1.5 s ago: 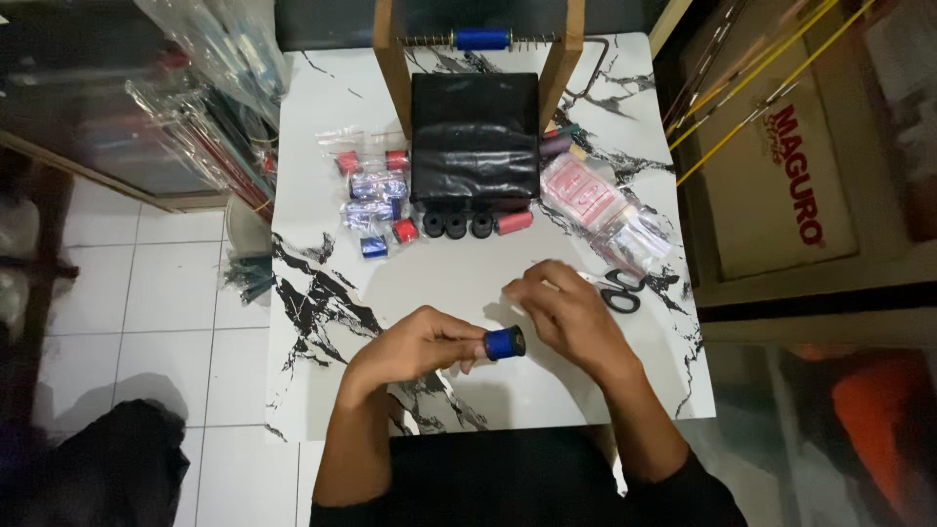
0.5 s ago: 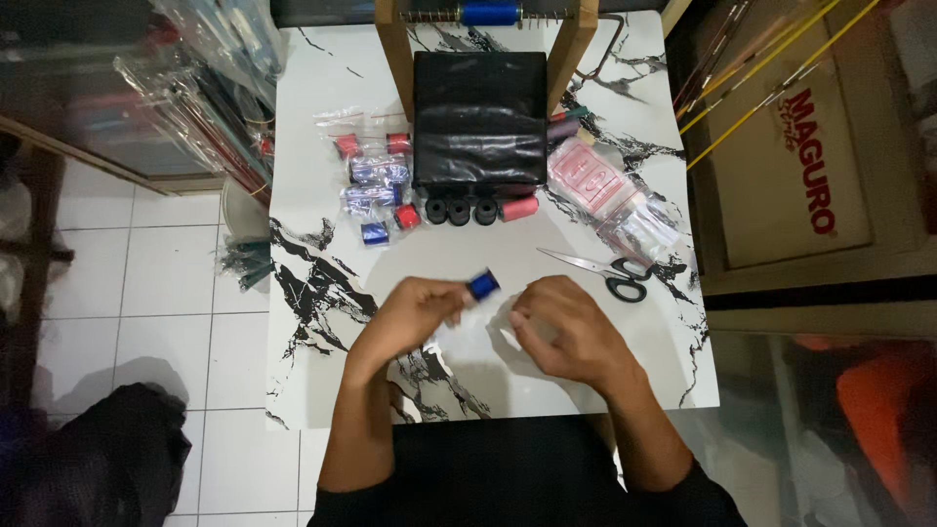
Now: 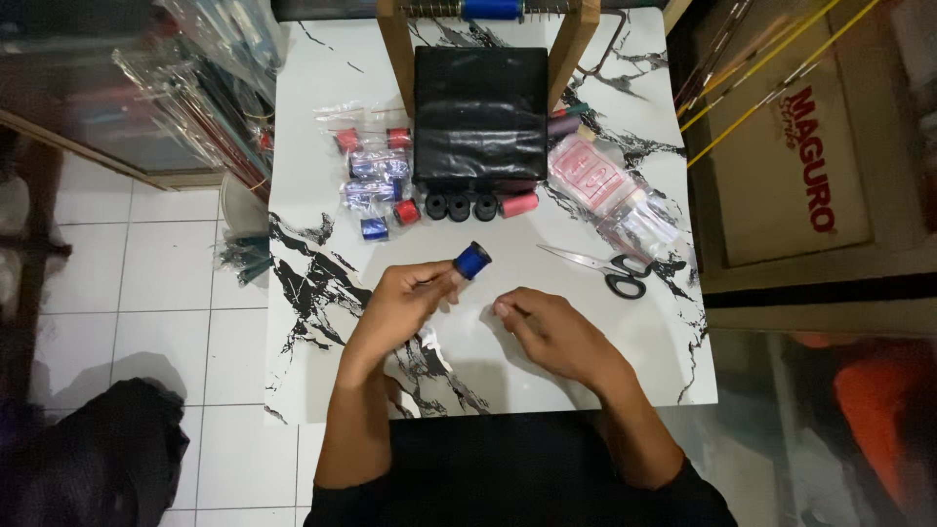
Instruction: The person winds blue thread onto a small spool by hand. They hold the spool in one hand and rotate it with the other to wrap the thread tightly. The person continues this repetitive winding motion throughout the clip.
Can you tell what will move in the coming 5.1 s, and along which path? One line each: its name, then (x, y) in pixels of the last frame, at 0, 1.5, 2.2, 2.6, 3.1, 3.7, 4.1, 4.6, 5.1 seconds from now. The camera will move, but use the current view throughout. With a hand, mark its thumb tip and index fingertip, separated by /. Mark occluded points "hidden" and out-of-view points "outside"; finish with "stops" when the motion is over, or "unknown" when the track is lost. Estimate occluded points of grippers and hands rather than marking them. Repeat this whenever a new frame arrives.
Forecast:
small black spool of blue thread: (471, 261) (503, 338) (509, 348) (485, 276) (483, 268) (471, 272) (480, 295) (506, 352) (502, 328)
left hand: (456, 280)/(468, 267) (480, 340)/(498, 334) (483, 350)/(502, 342) (463, 290)/(473, 285) (463, 285)/(477, 273) (453, 291)/(464, 280) (458, 306)/(476, 294) (482, 357)/(500, 349) (480, 336)/(491, 325)
right hand: (502, 308)/(494, 312) (525, 291)/(514, 294) (529, 283)/(521, 280) (515, 314)/(502, 312) (505, 317)/(494, 321) (499, 315)/(489, 316) (508, 288)/(494, 287) (511, 286)/(507, 290) (528, 295)/(517, 299)

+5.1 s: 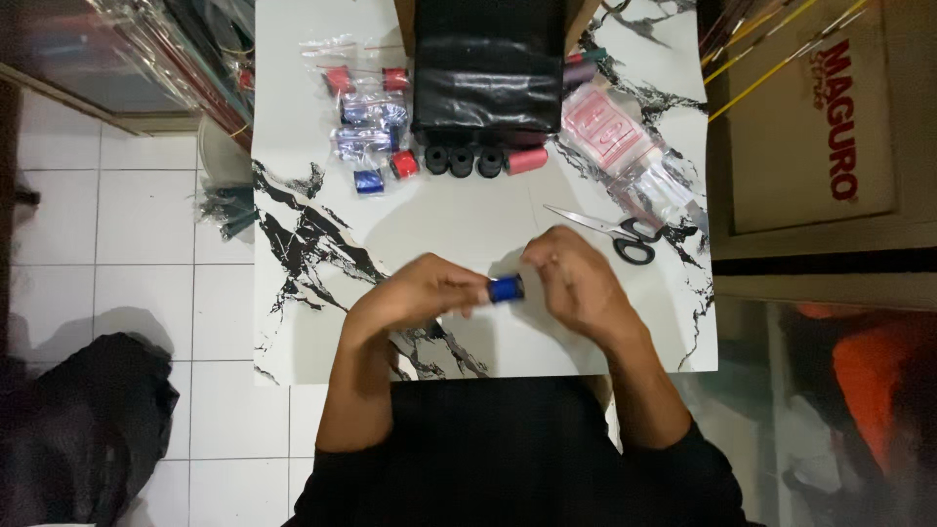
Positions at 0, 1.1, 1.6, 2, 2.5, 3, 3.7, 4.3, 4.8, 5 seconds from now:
small black spool of blue thread: (505, 290) (480, 226) (482, 226) (511, 305) (507, 319) (496, 278) (470, 225) (475, 225) (471, 239) (476, 265)
left hand: (482, 297)/(494, 287) (464, 242)/(472, 231) (463, 243)/(475, 228) (485, 308)/(506, 298) (480, 315)/(498, 311) (466, 288)/(482, 280) (449, 243)/(463, 234) (463, 246)/(471, 232) (450, 262)/(464, 251) (454, 276)/(470, 267)
right hand: (536, 255)/(524, 259) (515, 280)/(507, 280) (516, 275)/(504, 273) (534, 250)/(525, 250) (541, 261)/(533, 267) (523, 283)/(514, 285) (535, 269)/(520, 273) (506, 288)/(500, 291) (496, 276)/(497, 281) (496, 289)/(486, 287)

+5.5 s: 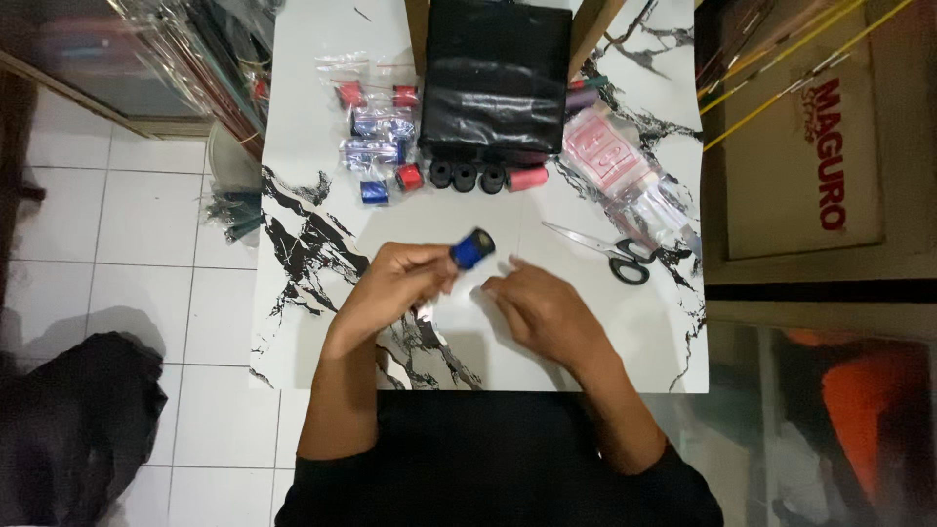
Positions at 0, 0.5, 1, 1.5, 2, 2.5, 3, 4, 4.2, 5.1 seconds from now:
small black spool of blue thread: (471, 249) (501, 358) (481, 286) (496, 273) (519, 335) (510, 349) (474, 302) (478, 246) (473, 267) (483, 242)
left hand: (449, 271)/(466, 258) (480, 357)/(498, 350) (456, 301)/(472, 287) (470, 288)/(485, 274) (495, 339)/(513, 327) (484, 350)/(504, 344) (446, 314)/(464, 303) (455, 267)/(468, 257) (450, 277)/(466, 268) (459, 250)/(477, 240)
right hand: (494, 291)/(483, 289) (507, 287)/(494, 283) (515, 321)/(499, 323) (510, 309)/(497, 305) (531, 279)/(515, 275) (542, 289)/(520, 292) (488, 339)/(480, 341) (491, 293)/(484, 297) (500, 288)/(492, 298) (497, 289)/(494, 291)

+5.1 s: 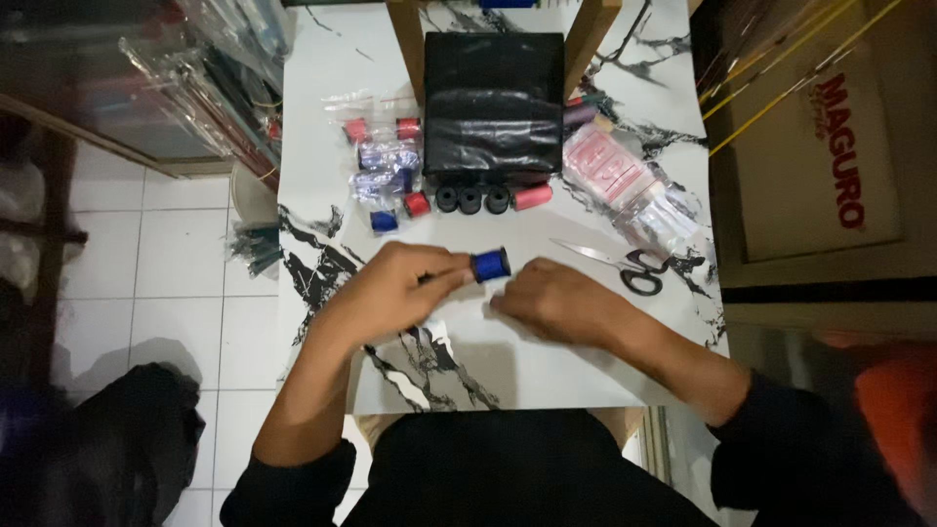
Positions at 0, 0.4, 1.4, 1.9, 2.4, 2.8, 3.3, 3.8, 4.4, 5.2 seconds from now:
small black spool of blue thread: (489, 265) (489, 269) (524, 311) (532, 329) (500, 329) (475, 271) (477, 274) (502, 288) (496, 275) (514, 324)
left hand: (465, 275)/(484, 263) (460, 282)/(478, 271) (490, 321)/(518, 309) (505, 335)/(525, 325) (474, 336)/(486, 334) (460, 283)/(474, 279) (460, 291)/(476, 279) (477, 300)/(493, 290) (468, 291)/(486, 282) (489, 331)/(502, 323)
right hand: (507, 308)/(505, 310) (511, 267)/(499, 270) (524, 243)/(507, 246) (542, 270)/(527, 268) (519, 287)/(502, 286) (511, 312)/(494, 312) (507, 320)/(497, 326) (515, 303)/(501, 310) (512, 309)/(500, 307) (549, 278)/(523, 277)

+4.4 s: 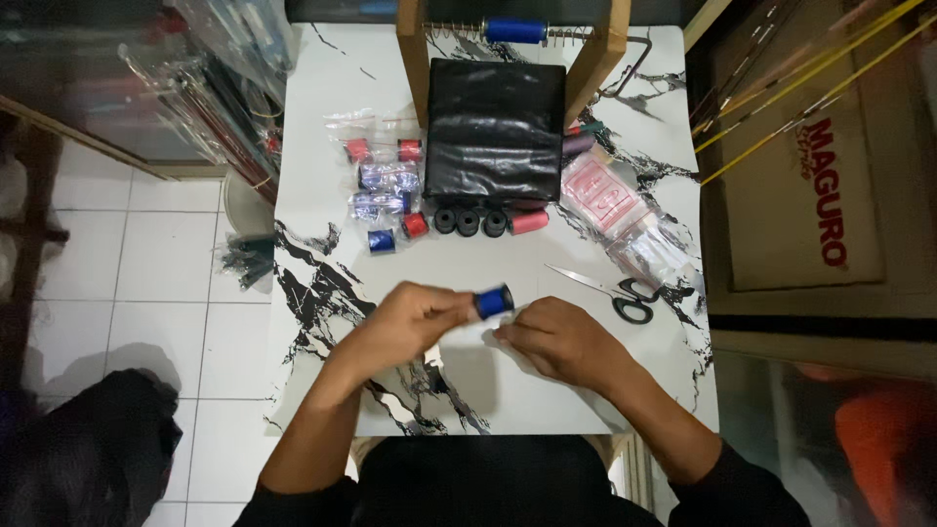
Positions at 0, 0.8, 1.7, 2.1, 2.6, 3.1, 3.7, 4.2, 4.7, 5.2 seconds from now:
small black spool of blue thread: (493, 302) (508, 349) (486, 290) (506, 317) (515, 342) (518, 362) (502, 335) (496, 343) (476, 292) (453, 256)
left hand: (465, 316)/(483, 308) (483, 355)/(496, 347) (475, 305)/(483, 292) (479, 330)/(495, 320) (490, 350)/(509, 337) (494, 368)/(510, 358) (487, 347)/(502, 331) (471, 353)/(490, 345) (464, 308)/(470, 300) (442, 274)/(450, 260)
right hand: (508, 336)/(496, 334) (546, 308)/(521, 305) (509, 331)/(501, 339) (527, 322)/(519, 328) (522, 312)/(510, 311) (525, 314)/(514, 314) (514, 344)/(507, 343) (511, 325)/(502, 323) (537, 335)/(523, 333) (528, 317)/(528, 315)

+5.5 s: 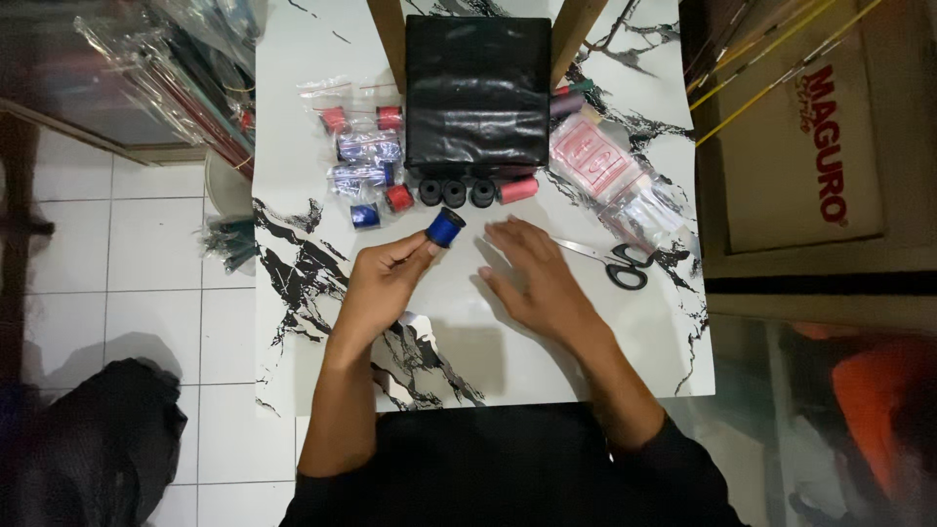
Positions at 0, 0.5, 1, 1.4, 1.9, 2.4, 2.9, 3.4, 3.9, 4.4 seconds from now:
small black spool of blue thread: (445, 227) (442, 228) (483, 305) (456, 268) (458, 258) (476, 299) (488, 320) (464, 268) (484, 306) (478, 291)
left hand: (432, 249)/(439, 231) (428, 251)/(437, 234) (459, 315)/(473, 308) (435, 287)/(446, 279) (441, 276)/(451, 265) (457, 309)/(475, 297) (464, 331)/(478, 321) (452, 285)/(464, 270) (459, 315)/(477, 306) (456, 306)/(468, 297)
right hand: (483, 272)/(482, 229) (473, 286)/(460, 289) (492, 271)/(488, 269) (486, 293)/(480, 295) (484, 308)/(474, 306) (494, 293)/(490, 291) (497, 287)/(481, 287) (487, 318)/(479, 320) (495, 290)/(485, 289) (499, 298)/(496, 298)

